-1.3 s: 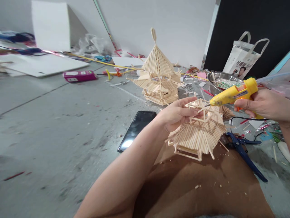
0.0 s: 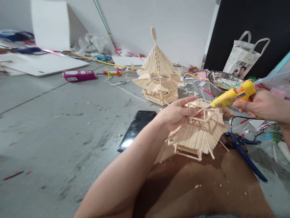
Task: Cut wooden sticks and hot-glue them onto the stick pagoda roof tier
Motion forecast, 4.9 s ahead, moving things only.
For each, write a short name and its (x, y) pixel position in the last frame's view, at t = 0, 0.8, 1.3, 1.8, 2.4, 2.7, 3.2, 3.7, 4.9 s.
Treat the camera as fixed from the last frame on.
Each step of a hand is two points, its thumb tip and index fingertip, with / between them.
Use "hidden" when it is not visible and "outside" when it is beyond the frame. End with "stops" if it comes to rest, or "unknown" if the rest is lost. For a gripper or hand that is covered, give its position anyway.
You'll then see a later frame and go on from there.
right hand: (233, 104)/(236, 110) (227, 103)/(230, 106) (232, 106)/(240, 112) (226, 102)/(232, 108) (226, 103)/(234, 110) (232, 104)/(237, 111) (227, 104)/(233, 110) (232, 104)/(237, 111) (229, 104)/(230, 109)

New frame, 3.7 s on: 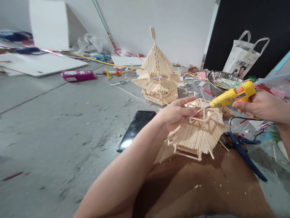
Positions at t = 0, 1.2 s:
right hand: (232, 104)/(236, 111) (229, 104)/(230, 109)

